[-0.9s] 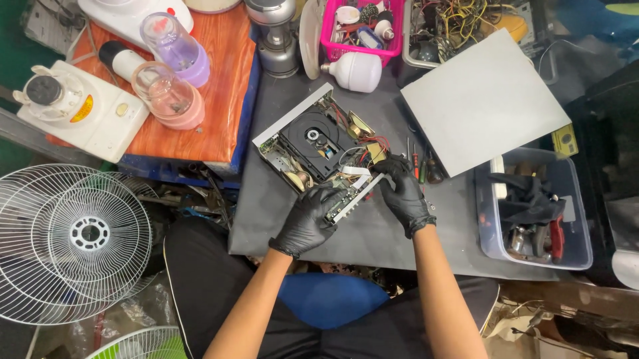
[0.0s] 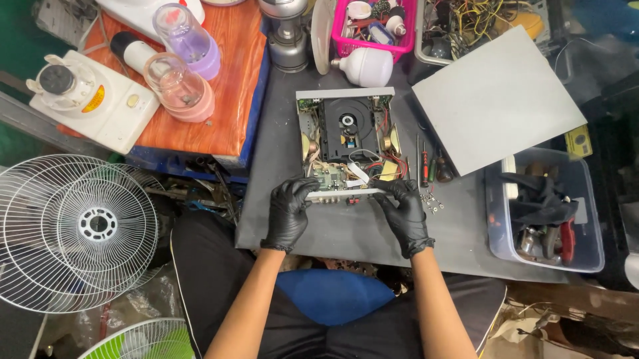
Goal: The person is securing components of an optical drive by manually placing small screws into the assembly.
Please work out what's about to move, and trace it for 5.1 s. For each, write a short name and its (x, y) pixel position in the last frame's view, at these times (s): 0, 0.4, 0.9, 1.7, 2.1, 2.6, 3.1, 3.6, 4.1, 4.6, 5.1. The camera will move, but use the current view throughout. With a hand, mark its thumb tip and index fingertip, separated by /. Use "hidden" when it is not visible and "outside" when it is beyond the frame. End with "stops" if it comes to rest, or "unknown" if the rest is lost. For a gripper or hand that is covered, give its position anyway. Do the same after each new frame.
thin silver metal tool: (417, 163) (417, 163) (417, 163) (425, 150) (420, 143) (371, 167) (338, 179) (346, 191) (345, 188) (347, 193) (407, 177)
left hand: (312, 202)/(320, 188) (316, 201)/(324, 171) (386, 203)/(394, 169) (390, 204)/(395, 168) (391, 183)/(388, 156) (350, 150)/(349, 143) (322, 180)/(321, 168) (308, 195)/(311, 186) (303, 190)/(308, 186) (303, 197)/(308, 186) (316, 185)/(292, 164)
right hand: (370, 194)/(371, 181) (378, 194)/(377, 185) (418, 183)/(421, 183) (423, 176)/(423, 177) (421, 182)/(421, 178) (389, 182)/(394, 178) (356, 187)/(355, 180) (366, 195)/(367, 190) (367, 192)/(367, 188) (365, 192)/(366, 189) (403, 187)/(402, 196)

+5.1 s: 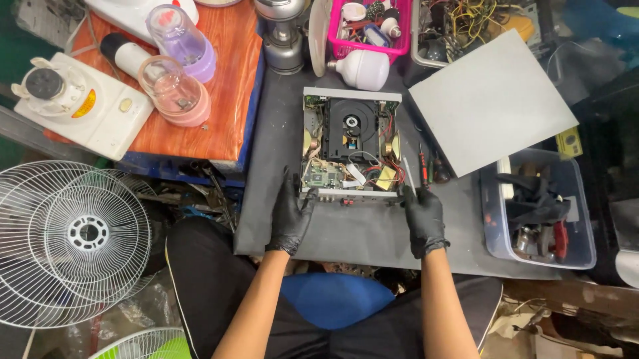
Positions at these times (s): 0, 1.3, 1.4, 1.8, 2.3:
left hand: (318, 189)/(292, 168) (301, 176)/(298, 161) (299, 176)/(297, 161) (304, 178)/(302, 160) (314, 173)/(308, 157)

